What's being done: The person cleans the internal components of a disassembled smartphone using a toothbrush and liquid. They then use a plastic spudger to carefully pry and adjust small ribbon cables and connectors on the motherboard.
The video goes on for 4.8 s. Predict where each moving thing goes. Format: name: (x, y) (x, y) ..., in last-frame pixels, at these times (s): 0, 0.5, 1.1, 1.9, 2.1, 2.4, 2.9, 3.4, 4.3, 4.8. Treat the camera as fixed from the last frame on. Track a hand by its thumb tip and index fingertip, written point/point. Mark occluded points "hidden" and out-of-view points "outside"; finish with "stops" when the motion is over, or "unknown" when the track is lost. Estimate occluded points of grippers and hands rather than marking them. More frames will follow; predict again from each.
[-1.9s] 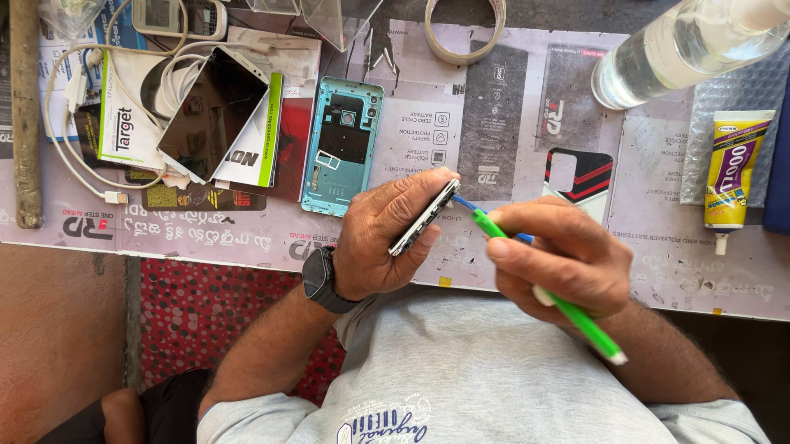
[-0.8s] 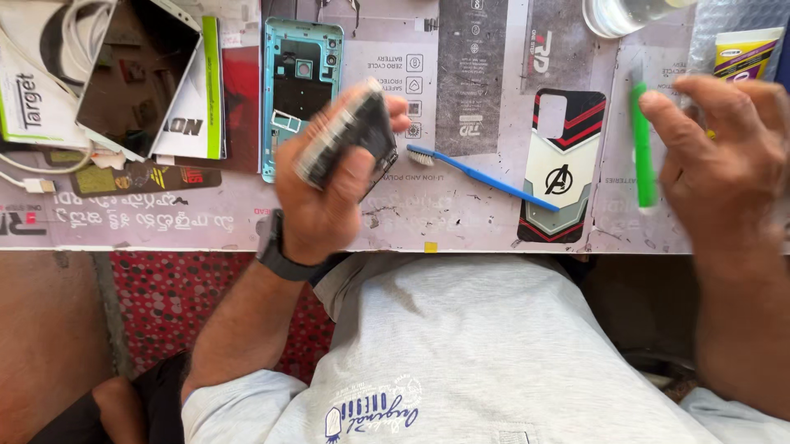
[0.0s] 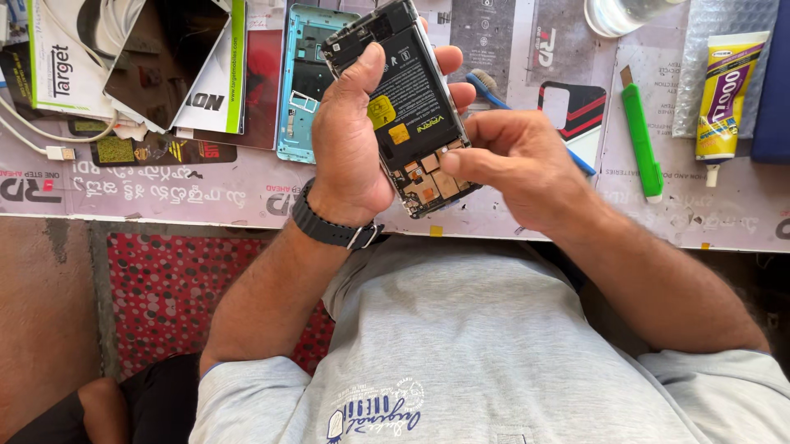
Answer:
opened smartphone with exposed battery: (402, 109) (420, 121) (435, 110) (473, 140) (460, 125) (473, 125) (475, 121) (477, 122) (481, 123) (346, 124)
white SIM card tray: (302, 101) (302, 101) (302, 101) (302, 101) (302, 101) (302, 101) (317, 97) (329, 93) (384, 96) (411, 97)
left hand: (363, 48)/(418, 27) (370, 66)/(430, 52) (370, 115)/(369, 90) (453, 162)/(459, 137) (445, 149)/(449, 128) (431, 149)/(411, 105) (334, 103)/(336, 82) (322, 69)/(332, 81) (416, 94)/(411, 66) (330, 150)/(328, 112)
right hand: (452, 159)/(439, 150) (450, 137)/(433, 123) (545, 57)/(484, 80) (488, 120)/(479, 81) (477, 137)/(468, 105) (489, 134)/(476, 104) (489, 129)/(474, 96) (493, 127)/(479, 94) (502, 137)/(484, 95) (429, 109)/(429, 100)

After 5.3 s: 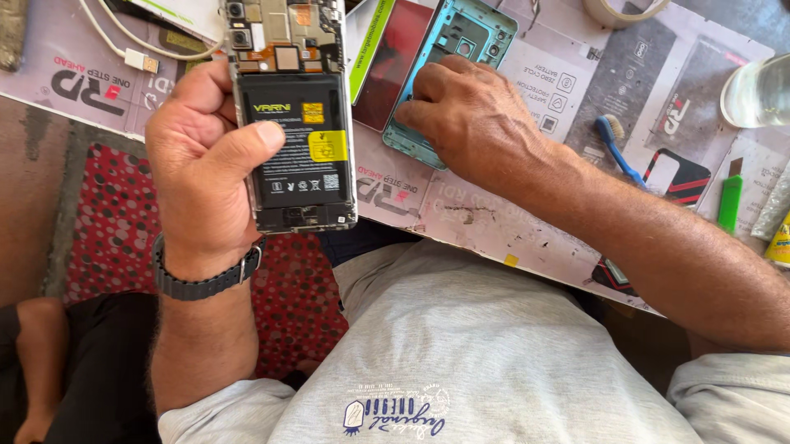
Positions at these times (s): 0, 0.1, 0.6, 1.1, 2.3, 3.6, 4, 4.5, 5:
opened smartphone with exposed battery: (291, 109) (298, 112) (338, 122) (469, 146) (554, 186) (547, 188) (545, 188) stops
teal phone back cover: (451, 81) (451, 82) (455, 78) hidden (477, 71) stops
small silver metal bracket: hidden hidden hidden hidden hidden (563, 189) (556, 185) (590, 168) (610, 158)
left hand: (271, 128)/(272, 84) (278, 129)/(278, 89) (318, 142)/(320, 94) (452, 171)/(459, 116) (547, 196)/(543, 163) (537, 190)/(540, 151) (534, 190)/(538, 150) (533, 184)/(540, 143) (524, 181)/(537, 135)
right hand: (428, 116)/(401, 110) (431, 118)/(406, 113) (418, 139)/(409, 125) (545, 56)/(525, 84) (632, 179)/(629, 171) (583, 193)/(604, 177) (579, 190)/(605, 171) (608, 176)/(625, 157) (633, 163)/(644, 148)

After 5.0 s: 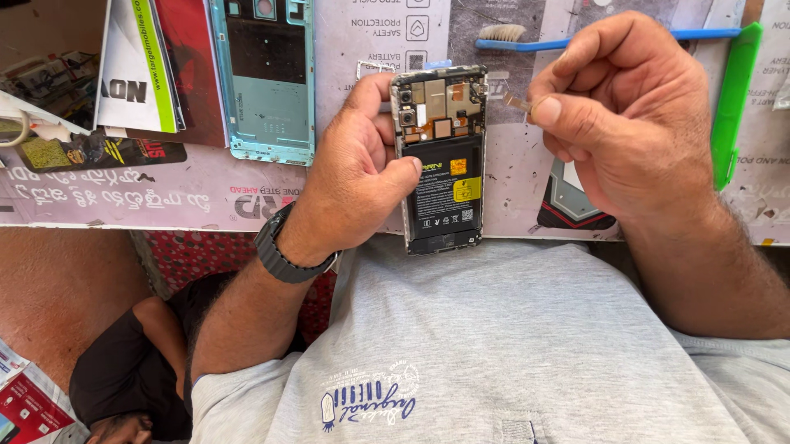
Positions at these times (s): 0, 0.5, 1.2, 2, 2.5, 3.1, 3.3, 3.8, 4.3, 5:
small silver metal bracket: (516, 104) (522, 106) (508, 127) (498, 131) (490, 128) (519, 132) (534, 128) (517, 136) (489, 146) (471, 143)
right hand: (550, 104)/(571, 71) (557, 106)/(578, 64) (533, 129)/(556, 82) (519, 134)/(504, 97) (509, 129)/(496, 111) (514, 151)/(508, 117) (533, 145)/(529, 117) (534, 145)/(535, 132) (503, 145)/(505, 135) (490, 149)/(492, 130)

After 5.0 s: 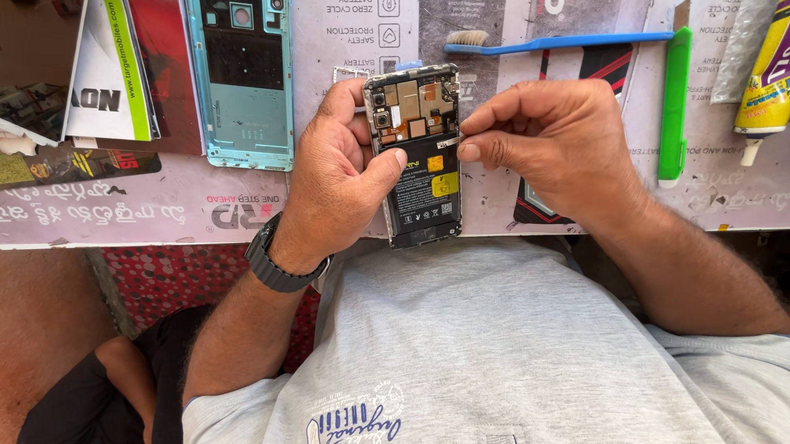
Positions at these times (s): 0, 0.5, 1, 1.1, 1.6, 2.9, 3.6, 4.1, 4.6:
small silver metal bracket: (449, 142) (445, 140) (445, 138) (446, 139) (452, 131) (441, 141) (446, 149) (445, 152) (431, 156)
left hand: (399, 154)/(394, 90) (402, 158)/(397, 91) (401, 160)/(394, 90) (400, 160)/(393, 89) (405, 147)/(394, 93) (389, 139)/(396, 92) (389, 141)/(396, 98) (386, 145)/(396, 98) (402, 143)/(397, 101)
right hand: (467, 146)/(468, 129) (457, 147)/(464, 134) (460, 148)/(468, 130) (462, 149)/(469, 131) (472, 143)/(469, 129) (463, 147)/(477, 124) (473, 144)/(489, 121) (473, 144)/(493, 118) (458, 152)/(476, 122)

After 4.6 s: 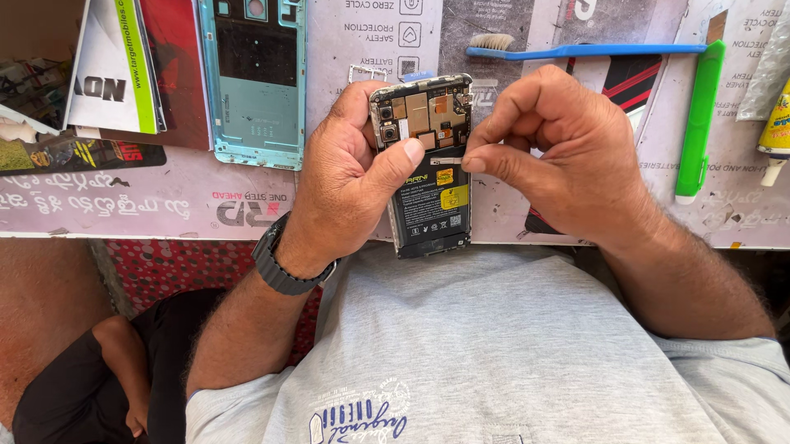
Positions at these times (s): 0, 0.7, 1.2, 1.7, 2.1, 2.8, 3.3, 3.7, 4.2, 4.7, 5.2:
opened smartphone with exposed battery: (425, 165) (425, 164) (422, 163) (419, 160) (415, 162) (412, 165) (411, 166) (407, 167) (420, 171) stops
small silver metal bracket: (446, 160) (443, 151) (441, 145) (438, 139) (433, 140) (431, 142) (432, 143) (428, 148) (437, 149) stops
left hand: (416, 147)/(412, 102) (425, 151)/(410, 105) (421, 147)/(401, 95) (418, 146)/(392, 95) (417, 145)/(389, 94) (414, 150)/(388, 100) (413, 150)/(380, 95) (409, 154)/(375, 95) (418, 149)/(379, 83) (431, 155)/(427, 138) (430, 160)/(426, 150)
right hand: (473, 158)/(494, 127) (473, 155)/(493, 124) (466, 163)/(474, 127) (452, 166)/(453, 141) (447, 175)/(448, 144) (444, 177)/(447, 139) (441, 179)/(456, 142) (452, 181)/(476, 121) (459, 175)/(440, 147) stops

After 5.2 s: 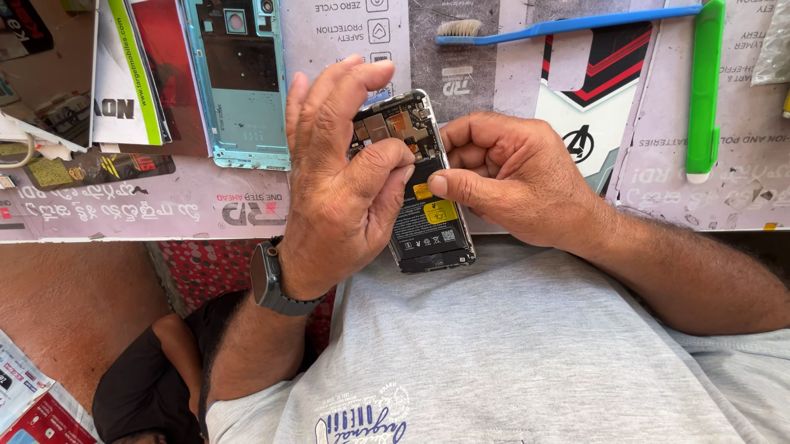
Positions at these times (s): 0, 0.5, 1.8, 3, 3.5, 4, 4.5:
small silver metal bracket: (421, 155) (423, 158) (428, 154) (438, 156) (437, 159) (436, 160) (439, 152)
left hand: (413, 166)/(406, 157) (408, 165)/(398, 164) (413, 157)/(373, 90) (412, 163)/(386, 89) (415, 160)/(385, 94) (403, 163)/(379, 92) (396, 168)/(397, 138)
right hand: (440, 181)/(425, 155) (438, 186)/(424, 160) (442, 180)/(434, 158) (469, 158)/(456, 151) (457, 168)/(451, 156) (458, 165)/(449, 156) (466, 156)/(453, 148)

